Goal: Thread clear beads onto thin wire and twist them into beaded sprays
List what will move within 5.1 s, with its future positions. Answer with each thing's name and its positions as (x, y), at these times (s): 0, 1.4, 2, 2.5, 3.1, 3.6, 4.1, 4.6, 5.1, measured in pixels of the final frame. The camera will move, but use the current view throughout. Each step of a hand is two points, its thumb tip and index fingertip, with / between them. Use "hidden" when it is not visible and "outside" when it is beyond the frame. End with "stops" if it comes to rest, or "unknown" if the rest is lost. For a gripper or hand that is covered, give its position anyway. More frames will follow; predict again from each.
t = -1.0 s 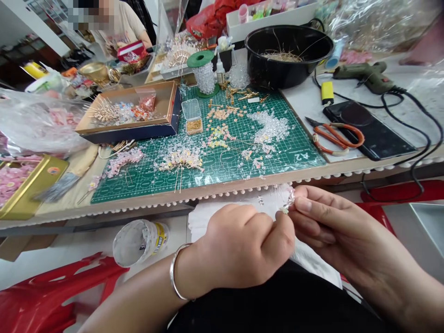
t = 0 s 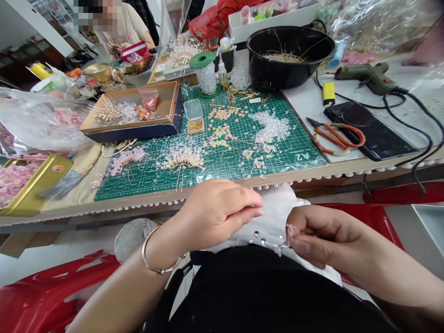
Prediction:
clear beaded wire spray: (282, 239) (281, 200) (278, 218) (282, 196) (274, 202) (271, 220) (259, 216) (273, 199) (268, 208)
left hand: (260, 211)/(261, 209) (263, 217)/(278, 211) (268, 204)/(258, 200) (281, 240)/(287, 237) (279, 218)/(267, 217) (283, 220)/(260, 216) (251, 189)/(249, 202) (263, 223)/(275, 215) (257, 230)/(270, 222)
right hand: (287, 238)/(295, 252) (286, 197)/(296, 218) (286, 212)/(291, 224) (290, 197)/(299, 214) (282, 201)/(293, 222) (276, 210)/(290, 232) (266, 210)/(279, 230) (277, 193)/(287, 215) (273, 200)/(286, 220)

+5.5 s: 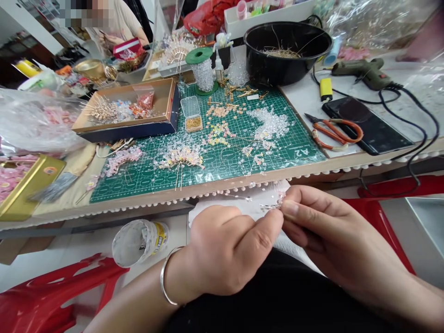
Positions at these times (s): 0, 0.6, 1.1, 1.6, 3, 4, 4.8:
clear beaded wire spray: (275, 203) (275, 210) (259, 247) (264, 220) (260, 244) (267, 203) (257, 209)
left hand: (263, 229)/(278, 214) (256, 226)/(269, 224) (276, 221)/(267, 198) (256, 207)/(260, 210) (243, 223)/(263, 242) (290, 230)/(272, 241) (253, 216)/(263, 211)
right hand: (279, 199)/(293, 226) (280, 201)/(296, 225) (258, 241)/(279, 255) (268, 216)/(285, 237) (266, 235)/(275, 244) (272, 205)/(276, 220) (261, 205)/(273, 226)

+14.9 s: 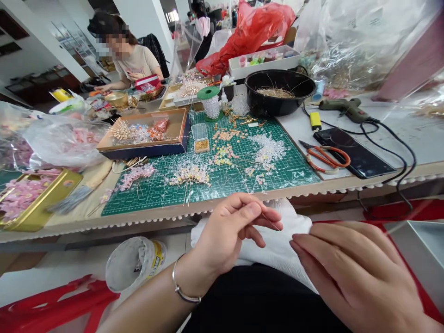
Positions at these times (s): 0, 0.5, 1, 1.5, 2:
long thin gold wire: (286, 234) (257, 251) (262, 241) (312, 224) (277, 204)
left hand: (262, 203)/(267, 213) (249, 195)/(248, 202) (268, 192)/(266, 199) (323, 220)/(321, 227) (264, 148)/(258, 156)

